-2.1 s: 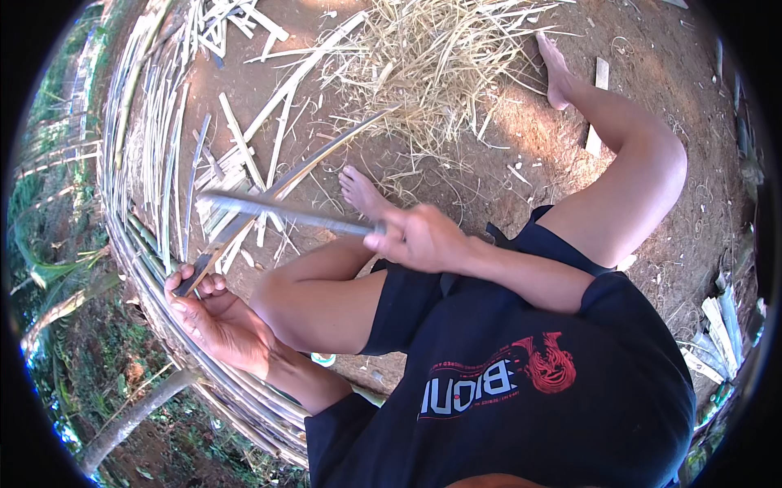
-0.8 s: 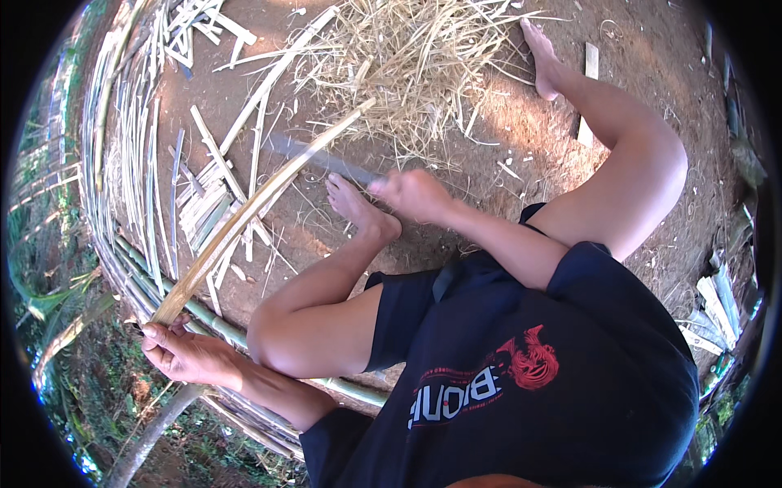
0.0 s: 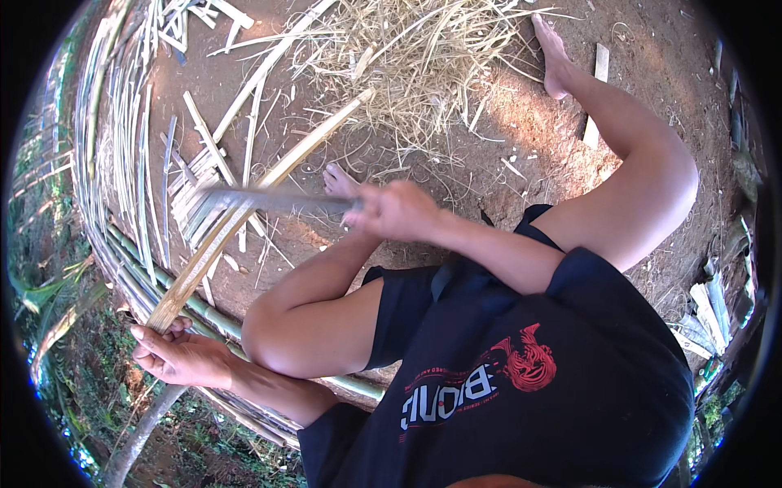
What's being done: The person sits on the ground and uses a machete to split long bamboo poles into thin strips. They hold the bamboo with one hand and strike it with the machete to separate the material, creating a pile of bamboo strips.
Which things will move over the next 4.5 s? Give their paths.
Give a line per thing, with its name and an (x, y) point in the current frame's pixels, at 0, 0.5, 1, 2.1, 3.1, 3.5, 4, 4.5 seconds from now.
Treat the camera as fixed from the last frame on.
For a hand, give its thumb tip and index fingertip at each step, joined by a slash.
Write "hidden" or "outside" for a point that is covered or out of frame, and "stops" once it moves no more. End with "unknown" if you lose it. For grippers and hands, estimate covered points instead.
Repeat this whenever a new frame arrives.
machete with reddish handle: (305, 204) (411, 110) (396, 117) (383, 110) (412, 157) (325, 156) (403, 113) (397, 119)
pale thin bamboo strip: (259, 189) (259, 186) (209, 235) (328, 178) (231, 167) (247, 174) (249, 144) (242, 144)
left hand: (133, 334)/(156, 343) (131, 327)/(150, 332) (105, 372)/(99, 353) (311, 296)/(308, 284) (92, 264)/(93, 228) (115, 305)/(119, 279) (93, 293)/(100, 272) (89, 278)/(95, 254)
right hand: (351, 216)/(369, 207) (411, 128)/(425, 147) (389, 140)/(407, 103) (388, 119)/(385, 138) (402, 220)/(411, 223) (375, 187)/(382, 179) (418, 151)/(423, 154) (411, 157)/(416, 160)

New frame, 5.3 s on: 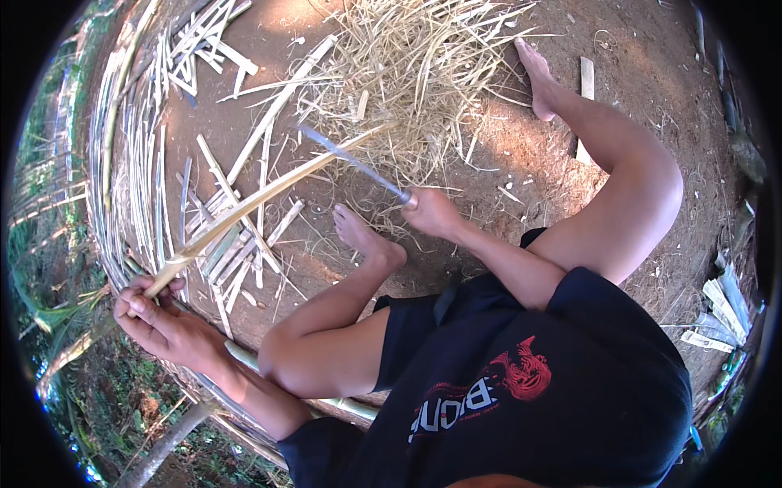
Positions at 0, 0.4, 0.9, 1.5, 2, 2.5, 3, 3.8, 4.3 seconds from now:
machete with reddish handle: (369, 172) (411, 159) (303, 226) (362, 178) (427, 146) (334, 198) (324, 207) (334, 202) (365, 164)
pale thin bamboo strip: (259, 198) (261, 187) (258, 218) (268, 209) (265, 202) (257, 223) (266, 218) (265, 209) (267, 205)
left hand: (131, 299)/(139, 285) (124, 286)/(131, 269) (153, 322)/(147, 297) (152, 324)/(147, 300) (144, 309)/(128, 279) (159, 320)/(154, 306) (166, 321)/(163, 308) (153, 316)/(149, 300) (149, 316)/(150, 299)
right hand: (411, 204)/(413, 203) (426, 191)/(432, 192) (374, 239)/(371, 230) (407, 207)/(410, 206) (441, 173)/(446, 177) (390, 230)/(388, 225) (389, 236)/(389, 229) (398, 213)/(401, 211) (406, 198)/(409, 199)

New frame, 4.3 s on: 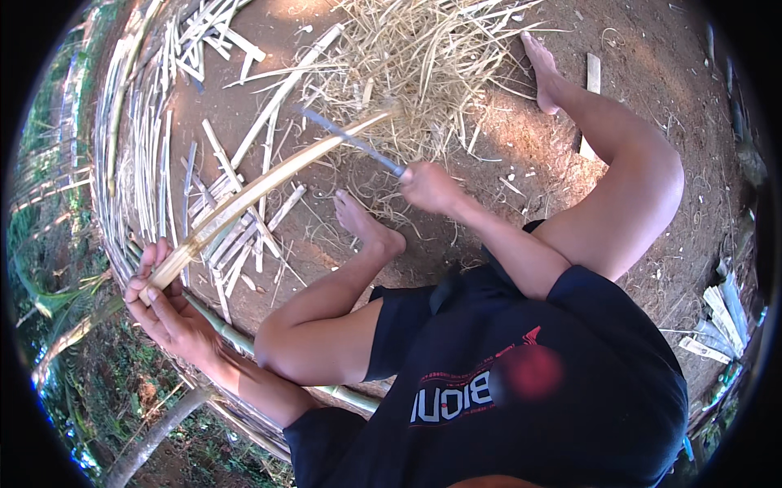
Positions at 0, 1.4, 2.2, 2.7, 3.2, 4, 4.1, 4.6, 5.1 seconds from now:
machete with reddish handle: (367, 149) (401, 130) (402, 144) (416, 131) (386, 152) (267, 195) (258, 209) (375, 141) (374, 144)
pale thin bamboo strip: (266, 183) (274, 168) (271, 174) (260, 185) (247, 207) (229, 210) (229, 214) (230, 228) (248, 206)
left hand: (145, 288)/(146, 272) (137, 275)/(140, 258) (141, 275)/(137, 260) (141, 283)/(135, 265) (142, 295)/(144, 282) (147, 266)/(142, 242) (150, 269)/(145, 244) (155, 282)/(152, 259) (147, 285)/(145, 263)
right hand: (406, 184)/(410, 185) (425, 163)/(427, 164) (431, 177)/(436, 177) (430, 170)/(433, 171) (418, 180)/(422, 181) (325, 239)/(342, 232) (318, 241)/(334, 235) (413, 182)/(420, 182) (406, 179)/(411, 180)

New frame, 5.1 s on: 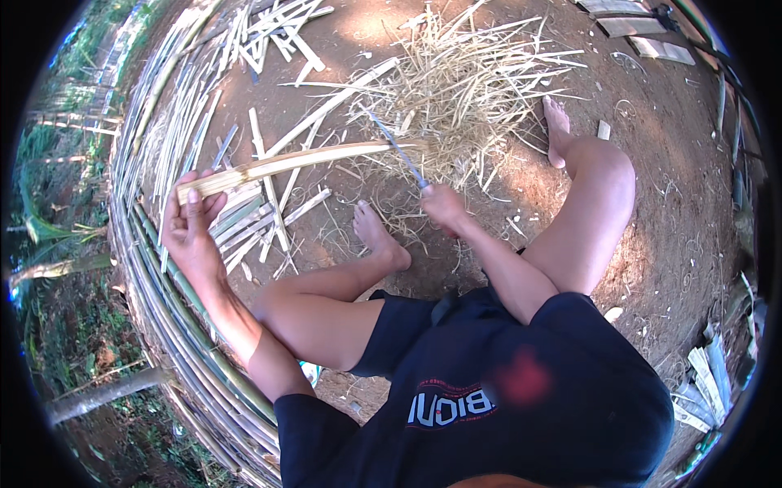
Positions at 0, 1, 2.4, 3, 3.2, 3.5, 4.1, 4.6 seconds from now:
machete with reddish handle: (407, 161) (436, 172) (430, 181) (428, 156) (429, 156) (432, 156) (433, 160) (436, 181)
pale thin bamboo strip: (305, 159) (299, 158) (278, 164) (413, 123) (417, 134) (420, 138) (426, 140) (449, 104)
left hand: (190, 186)/(192, 172) (194, 184)/(193, 171) (132, 184)/(134, 164) (404, 236)/(407, 199) (418, 254)/(421, 205) (423, 261)/(435, 219) (423, 250)/(431, 211) (450, 258)/(461, 212)
right hand: (427, 198)/(430, 200) (446, 194)/(451, 198) (398, 211)/(404, 211) (428, 164)/(407, 177) (429, 164)/(405, 175) (430, 167)/(406, 177) (437, 185)/(429, 196) (482, 176)/(480, 193)

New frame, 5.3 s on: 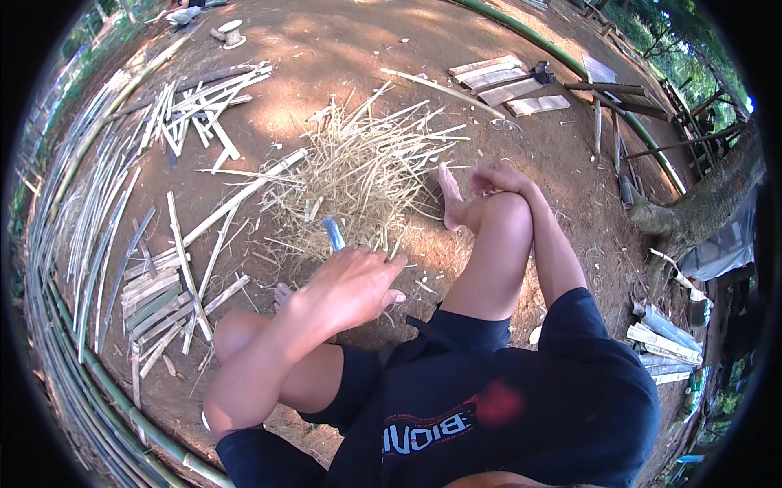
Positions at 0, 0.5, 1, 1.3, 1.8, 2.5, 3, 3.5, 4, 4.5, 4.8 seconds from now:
machete with reddish handle: (336, 240) (336, 240) (336, 240) (336, 240) (336, 240) (336, 240) (332, 259) (345, 236) (418, 134) (408, 138) (390, 133)
bamboo slat with dark brown back: (186, 267) (186, 267) (186, 267) (186, 267) (186, 267) (176, 260) (133, 264) (145, 247) (220, 202) (248, 178) (235, 181)
left hand: (394, 297)/(395, 260) (407, 266)/(407, 226) (410, 233)/(406, 196) (357, 210)/(344, 170) (221, 352)/(226, 346) (202, 337)/(205, 336) (121, 318)/(119, 319) (71, 230)/(67, 217) (136, 134)/(132, 132) (206, 118)/(197, 102) (194, 125)/(179, 117)
right hand: (476, 164)/(472, 170) (498, 228)/(501, 205) (540, 241)/(547, 222) (473, 206)/(478, 187) (450, 186)/(450, 179) (364, 250)/(367, 247) (354, 298)/(364, 279) (327, 256)/(329, 262) (356, 184)/(361, 194) (356, 179)/(359, 194) (348, 184)/(352, 196)

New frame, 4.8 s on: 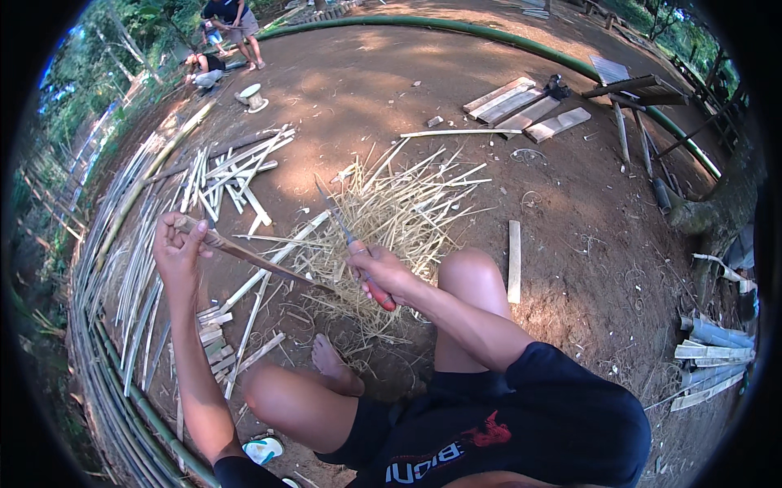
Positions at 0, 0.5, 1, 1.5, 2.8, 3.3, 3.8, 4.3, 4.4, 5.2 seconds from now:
machete with reddish handle: (345, 229) (336, 223) (307, 228) (287, 217) (275, 217) (285, 234) (300, 248) (330, 275) (322, 292) (268, 262)
bamboo slat with dark brown back: (253, 259) (257, 252) (257, 255) (257, 254) (265, 256) (260, 273) (271, 272) (293, 263) (296, 305) (245, 259)
left hand: (204, 222)/(191, 215) (222, 215)/(211, 202) (210, 215)/(199, 202) (221, 222)/(213, 210) (247, 230)/(241, 217) unknown
right hand: (352, 257)/(359, 265) (347, 263)/(354, 263) (335, 282)/(341, 273) (315, 285)/(323, 281) (303, 264)/(321, 274) (312, 283)/(331, 288) (331, 294)/(352, 301) (349, 300)/(369, 306) (343, 312)/(362, 312) (288, 289)/(313, 300)

